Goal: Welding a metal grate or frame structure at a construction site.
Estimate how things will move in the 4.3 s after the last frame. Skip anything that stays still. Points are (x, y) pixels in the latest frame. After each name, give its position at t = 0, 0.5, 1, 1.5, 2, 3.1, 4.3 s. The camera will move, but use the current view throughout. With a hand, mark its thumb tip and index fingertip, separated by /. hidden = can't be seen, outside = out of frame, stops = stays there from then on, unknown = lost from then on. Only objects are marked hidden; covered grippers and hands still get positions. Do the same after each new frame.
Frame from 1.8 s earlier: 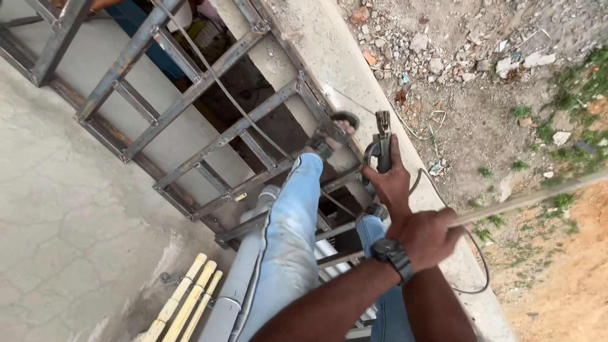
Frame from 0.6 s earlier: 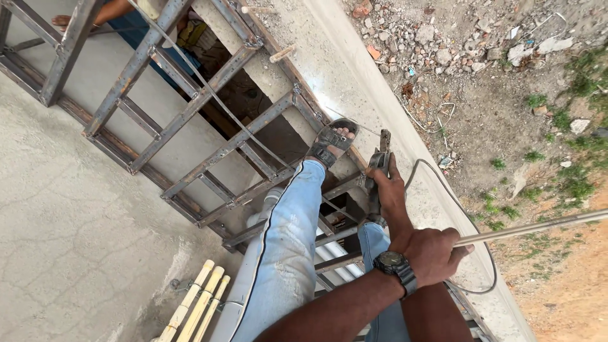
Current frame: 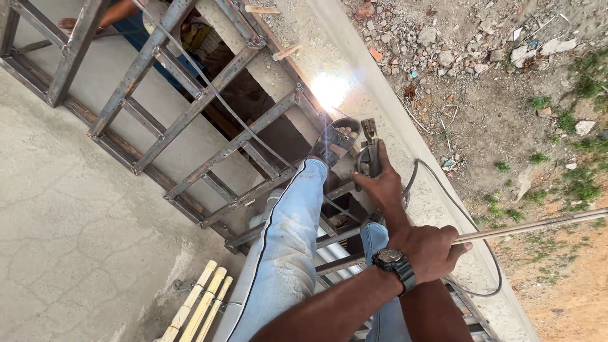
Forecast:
black welding electrode holder: (371, 154) (370, 154) (368, 155) (373, 155) (383, 154) (388, 156) (382, 159)
bundle of welding rods: (528, 227) (522, 223) (519, 224) (516, 224) (516, 225) (515, 222) (510, 225)
left hand: (468, 248)/(447, 247) (463, 246)/(443, 245) (461, 245)/(443, 244) (458, 247)/(438, 246) (457, 247)/(436, 247) (454, 244)/(434, 245) (449, 247)/(429, 247)
right hand: (352, 178)/(381, 142) (354, 178)/(380, 142) (350, 179)/(380, 143) (355, 175)/(385, 144) (370, 167)/(393, 144) (374, 168)/(397, 148) (371, 172)/(393, 149)

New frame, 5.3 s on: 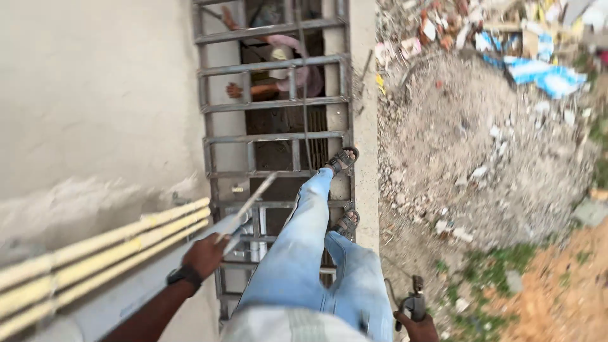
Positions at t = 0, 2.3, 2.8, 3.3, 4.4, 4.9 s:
black welding electrode holder: (415, 302) outside outside outside outside outside
bundle of welding rods: (247, 206) hidden hidden outside outside outside
black welding cable: (390, 290) (389, 5) outside outside outside outside
right hand: (400, 314)/(411, 321) outside unknown

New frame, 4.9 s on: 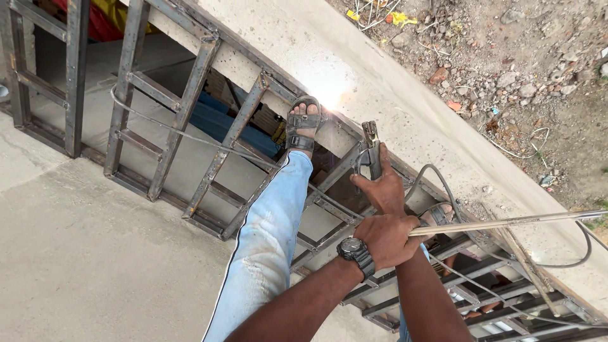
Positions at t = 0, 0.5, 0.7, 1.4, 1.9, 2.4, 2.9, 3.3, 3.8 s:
black welding electrode holder: (371, 154) (374, 150) (367, 152) (389, 145) (392, 147) (401, 146) stops
bundle of welding rods: (505, 223) (503, 221) (504, 219) (503, 219) (498, 217) (495, 216) stops
right hand: (353, 177)/(385, 143) (358, 175)/(386, 143) (356, 186)/(377, 141) (374, 165)/(400, 135) (380, 163)/(402, 137) (393, 153)/(408, 136) stops

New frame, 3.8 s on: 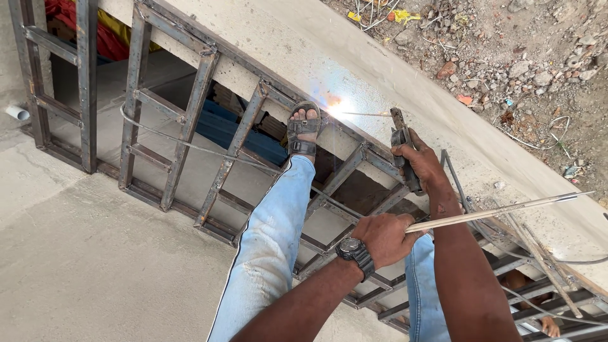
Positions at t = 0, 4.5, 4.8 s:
bundle of welding rods: (496, 211) outside outside
left hand: (424, 234)/(406, 233) outside outside

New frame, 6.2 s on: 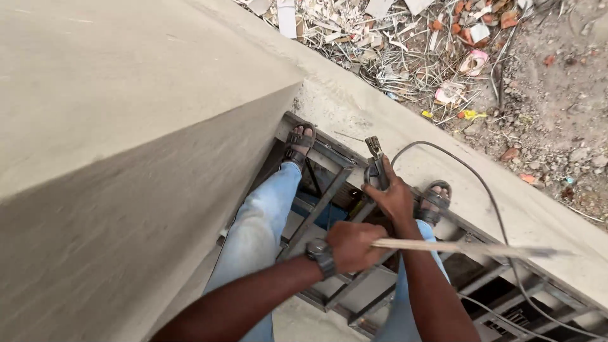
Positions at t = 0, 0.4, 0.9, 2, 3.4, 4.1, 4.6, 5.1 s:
black welding electrode holder: (378, 166) (344, 155) (339, 144) (334, 134) (356, 125) (343, 148) (338, 145) (336, 149)
bundle of welding rods: (465, 248) (449, 219) (447, 210) (435, 202) (434, 200) stops
black welding cable: (480, 178) (456, 144) (456, 140) (451, 153) (453, 156) (450, 148) stops
left hand: (385, 248)/(379, 244) (390, 224)/(385, 219) (394, 217)/(388, 212) (380, 212)/(371, 214) (380, 208)/(377, 208) (384, 206)/(378, 206) (385, 208)/(382, 204) (385, 210)/(377, 208)
right hand: (366, 193)/(390, 161) (333, 174)/(351, 145) (328, 168)/(343, 137) (325, 156)/(340, 129) (345, 131)/(356, 119) (337, 171)/(347, 140) (330, 167)/(343, 135) (325, 172)/(338, 141)

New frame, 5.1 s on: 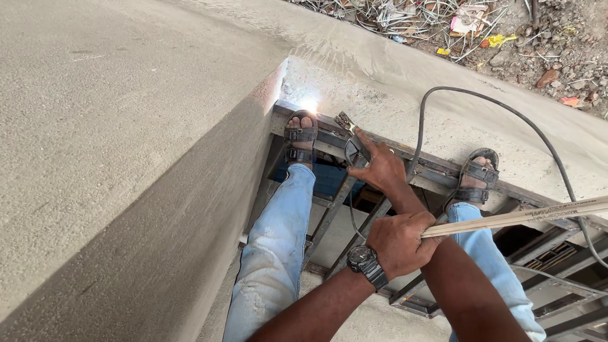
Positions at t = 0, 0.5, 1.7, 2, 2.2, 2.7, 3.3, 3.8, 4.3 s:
black welding electrode holder: (355, 142) (363, 129) (374, 114) (373, 114) (374, 114) (376, 115) (368, 121) (367, 121) (397, 112)
bundle of welding rods: (513, 218) (515, 218) (511, 221) (510, 221) (511, 220) (516, 219) (513, 224) (512, 223) (529, 209)
right hand: (348, 173)/(357, 130) (354, 159)/(366, 118) (367, 135)/(378, 106) (367, 136)/(378, 106) (367, 136)/(379, 107) (371, 142)/(384, 105) (360, 147)/(372, 112) (359, 148)/(372, 111) (380, 139)/(402, 101)

